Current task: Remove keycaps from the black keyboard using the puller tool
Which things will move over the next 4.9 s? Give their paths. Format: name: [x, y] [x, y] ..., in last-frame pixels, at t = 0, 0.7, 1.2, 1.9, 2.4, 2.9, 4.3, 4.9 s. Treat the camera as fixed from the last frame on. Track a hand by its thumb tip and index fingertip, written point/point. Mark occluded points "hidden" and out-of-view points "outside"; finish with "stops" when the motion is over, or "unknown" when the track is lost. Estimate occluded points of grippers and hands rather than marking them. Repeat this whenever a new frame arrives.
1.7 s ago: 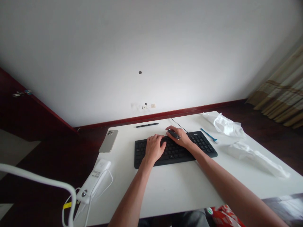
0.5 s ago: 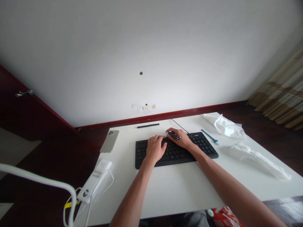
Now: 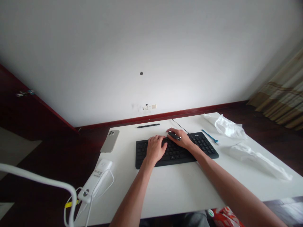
black keycap puller tool: [175, 136] [175, 136] [174, 136] [180, 131] [184, 128] [182, 129] stops
left hand: [166, 143]/[166, 138] [166, 143]/[166, 138] [166, 143]/[166, 138] [167, 143]/[166, 139] [173, 146]/[173, 138] [172, 147]/[173, 136] [171, 147]/[172, 141] [172, 146]/[172, 138]
right hand: [169, 135]/[167, 132] [169, 135]/[167, 132] [169, 135]/[167, 133] [173, 127]/[169, 131] [179, 124]/[174, 128] [174, 127]/[173, 126] [173, 131]/[175, 134] [173, 131]/[174, 136]

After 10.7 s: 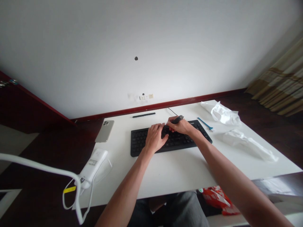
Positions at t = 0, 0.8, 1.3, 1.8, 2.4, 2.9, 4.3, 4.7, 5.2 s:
black keycap puller tool: [176, 121] [177, 119] [176, 119] [172, 122] [170, 119] [173, 113] [142, 115] stops
small black keycap: hidden hidden hidden hidden hidden hidden [164, 120] [159, 114] [156, 113]
left hand: [167, 134]/[166, 125] [167, 134]/[166, 126] [167, 134]/[166, 126] [166, 134]/[166, 128] [165, 134]/[169, 130] [164, 133]/[167, 127] [145, 118]/[146, 119] stops
right hand: [168, 124]/[170, 128] [169, 123]/[169, 126] [167, 121]/[166, 126] [165, 123]/[167, 128] [164, 122]/[165, 127] [164, 119]/[166, 122] [165, 121]/[163, 120] [160, 114]/[158, 113] [159, 113]/[156, 112]

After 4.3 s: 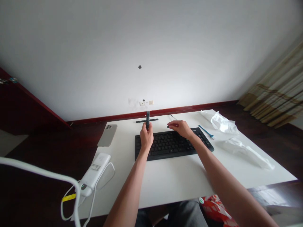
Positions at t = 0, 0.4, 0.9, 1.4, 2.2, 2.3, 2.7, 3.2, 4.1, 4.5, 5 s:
black keycap puller tool: [148, 120] [148, 120] [149, 120] [150, 120] [172, 130] [173, 130] [174, 132] [178, 128] [184, 122] [186, 121] [184, 124]
small black keycap: [168, 126] [162, 119] stops
left hand: [151, 123]/[151, 124] [151, 123]/[151, 124] [152, 123]/[152, 124] [152, 125]/[152, 124] [168, 136]/[168, 129] [169, 137]/[168, 131] [169, 138]/[166, 133] [168, 136]/[166, 127] [177, 143]/[173, 133] stops
right hand: [169, 127]/[167, 126] [163, 120]/[161, 119] [162, 119]/[159, 117] [162, 119]/[159, 117] [170, 132]/[165, 128] [170, 131]/[165, 129] [171, 134]/[170, 134] [176, 126]/[174, 129] [180, 122]/[178, 119] [182, 121]/[182, 126] [179, 124]/[180, 128]

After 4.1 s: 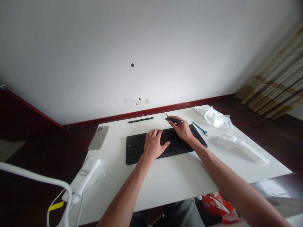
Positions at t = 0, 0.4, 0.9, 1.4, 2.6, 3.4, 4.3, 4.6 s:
black keycap puller tool: [175, 120] [177, 119] [175, 122] [173, 125] [167, 123] [175, 117] [156, 124] [147, 124]
left hand: [168, 142]/[164, 132] [169, 141]/[164, 132] [169, 141]/[164, 132] [168, 141]/[164, 132] [165, 139]/[166, 134] [163, 136]/[162, 126] [151, 131]/[154, 127] [147, 129]/[148, 130]
right hand: [170, 121]/[168, 118] [173, 120]/[173, 125] [169, 123]/[171, 127] [166, 128]/[167, 132] [163, 127]/[163, 131] [166, 119]/[166, 123] [159, 131]/[162, 131] [164, 134]/[163, 131]

